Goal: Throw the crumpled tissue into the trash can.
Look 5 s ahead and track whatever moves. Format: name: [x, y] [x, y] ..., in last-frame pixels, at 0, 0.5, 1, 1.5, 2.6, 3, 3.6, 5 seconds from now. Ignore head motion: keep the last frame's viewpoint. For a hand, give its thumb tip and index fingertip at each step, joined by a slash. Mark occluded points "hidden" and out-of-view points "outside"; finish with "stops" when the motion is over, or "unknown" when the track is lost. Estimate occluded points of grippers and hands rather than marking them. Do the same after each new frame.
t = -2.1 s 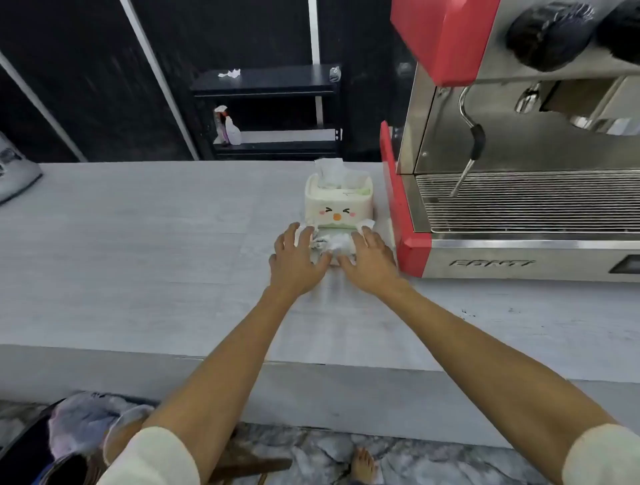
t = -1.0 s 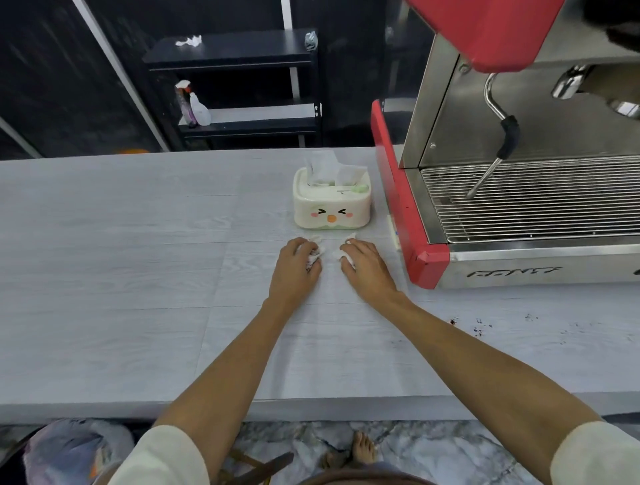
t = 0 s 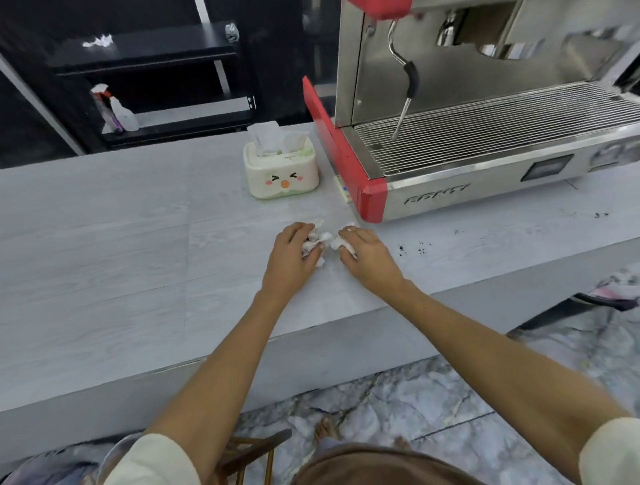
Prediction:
crumpled white tissue: [316, 243] [398, 251] [535, 275] outside outside outside outside hidden
crumpled white tissue: [341, 243] [431, 253] [568, 277] outside outside outside outside hidden
left hand: [319, 246]/[312, 228] [402, 259]/[400, 238] [542, 279]/[537, 263] outside outside outside outside/[639, 255] [626, 252]/[605, 248]
right hand: [344, 250]/[343, 233] [431, 260]/[432, 243] [571, 285]/[574, 269] outside outside outside outside outside/[639, 246]

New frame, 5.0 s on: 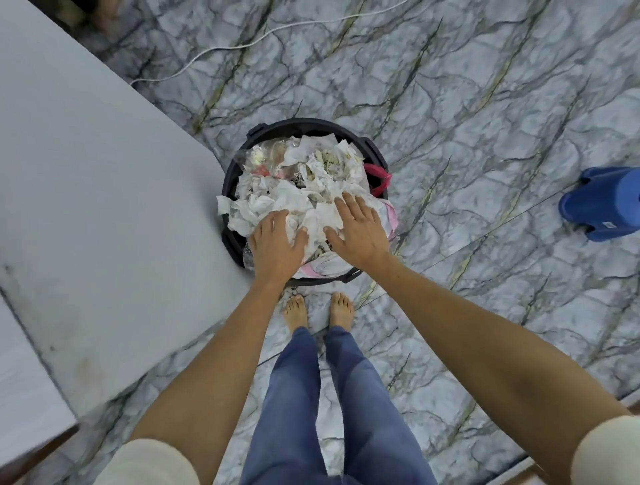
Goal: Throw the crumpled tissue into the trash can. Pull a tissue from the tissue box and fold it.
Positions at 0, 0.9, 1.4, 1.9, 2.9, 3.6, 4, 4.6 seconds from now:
left hand: [301, 230]/[286, 215] [264, 285]/[241, 245] outside outside outside outside outside outside
right hand: [327, 226]/[340, 199] [308, 275]/[333, 216] outside/[23, 378] outside outside outside outside outside

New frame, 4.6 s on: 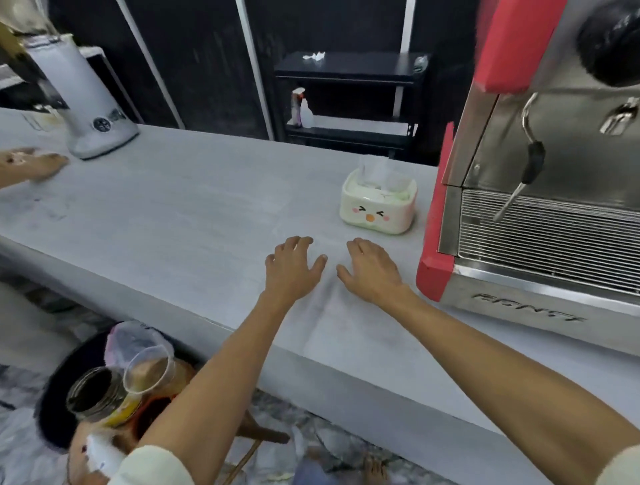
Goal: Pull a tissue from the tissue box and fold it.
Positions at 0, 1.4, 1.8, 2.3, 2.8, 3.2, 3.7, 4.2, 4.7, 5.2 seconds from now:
flat white tissue sheet: [379, 172] [364, 164] [362, 185] [356, 239] [362, 286] [371, 300] [355, 314] [361, 313] [365, 320] [365, 319]
left hand: [323, 256]/[308, 241] [357, 195]/[347, 174] [355, 205]/[345, 184] [357, 248]/[351, 225] [359, 279]/[361, 263] [364, 287]/[372, 286] [355, 291]/[352, 302] [350, 296]/[358, 282] [345, 297]/[354, 287] [342, 310]/[351, 298]
right hand: [341, 264]/[352, 244] [383, 165]/[379, 176] [377, 178]/[379, 186] [364, 224]/[365, 223] [359, 263]/[358, 248] [368, 275]/[372, 266] [368, 296]/[371, 286] [383, 300]/[383, 296] [391, 312]/[390, 305] [365, 329]/[369, 312]

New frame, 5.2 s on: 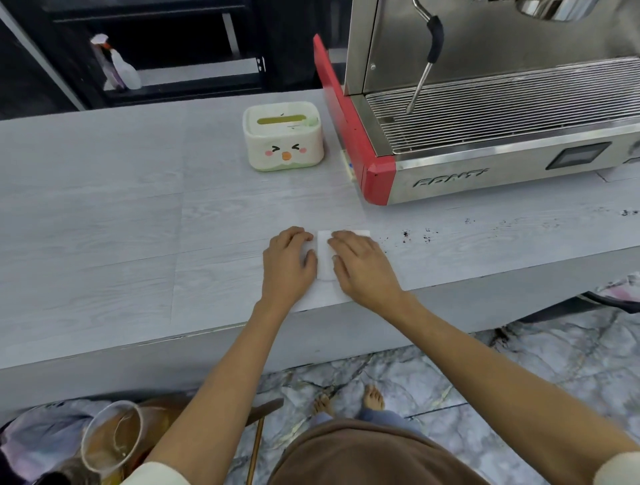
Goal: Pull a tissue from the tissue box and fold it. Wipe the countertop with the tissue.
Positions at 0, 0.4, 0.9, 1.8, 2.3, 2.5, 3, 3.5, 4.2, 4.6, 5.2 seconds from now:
flat white tissue sheet: [336, 250] [346, 249] [400, 237] [393, 249] [403, 237] [412, 232] [435, 224] [407, 238] [434, 222] [456, 220] [441, 234]
left hand: [309, 254]/[310, 240] [313, 251]/[309, 231] [350, 245]/[339, 225] [364, 244]/[356, 224] [363, 244]/[355, 225] [364, 244]/[355, 225] [367, 244]/[356, 225] [375, 230]/[367, 217] [393, 238]/[382, 219] [409, 244]/[395, 223] [409, 236]/[398, 219]
right hand: [341, 258]/[335, 242] [336, 266]/[339, 245] [393, 251]/[388, 232] [396, 254]/[391, 237] [401, 250]/[404, 231] [414, 243]/[415, 229] [438, 232]/[436, 219] [407, 247]/[409, 233] [432, 234]/[431, 218] [459, 235]/[451, 218] [430, 247]/[428, 235]

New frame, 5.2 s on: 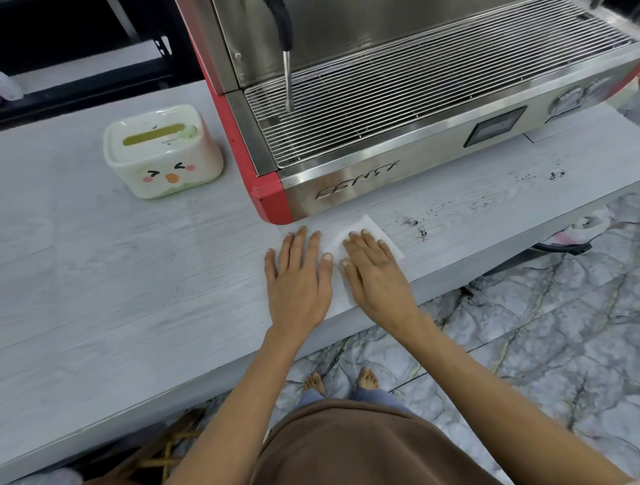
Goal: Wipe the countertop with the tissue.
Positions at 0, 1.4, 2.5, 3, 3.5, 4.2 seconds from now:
flat white tissue sheet: [362, 242] [393, 234] [421, 215] [452, 206] [429, 217] [442, 212]
left hand: [323, 255]/[313, 232] [366, 236]/[353, 217] [380, 240]/[364, 217] [385, 239]/[369, 216] [394, 233]/[376, 213] [417, 223]/[396, 206]
right hand: [350, 260]/[350, 243] [400, 254]/[392, 235] [420, 233]/[418, 215] [455, 223]/[450, 203] [445, 230]/[434, 213] [443, 233]/[439, 213]

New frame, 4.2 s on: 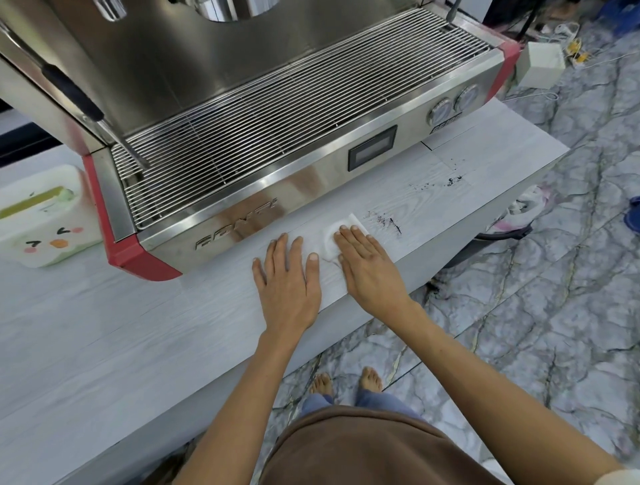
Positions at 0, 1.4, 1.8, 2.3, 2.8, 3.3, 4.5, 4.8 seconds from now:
flat white tissue sheet: [343, 236] [358, 224] [362, 218] [386, 206] [379, 218] [347, 213] [351, 212] [360, 207]
left hand: [309, 256]/[297, 237] [334, 239]/[327, 223] [343, 239]/[329, 219] [351, 243]/[332, 220] [358, 231]/[342, 213] [348, 232]/[329, 213] stops
right hand: [345, 258]/[341, 237] [355, 244]/[358, 226] [362, 238]/[364, 216] [400, 224]/[389, 202] [397, 234]/[384, 211] [353, 232]/[349, 211] [356, 232]/[345, 210] [372, 226]/[364, 200]

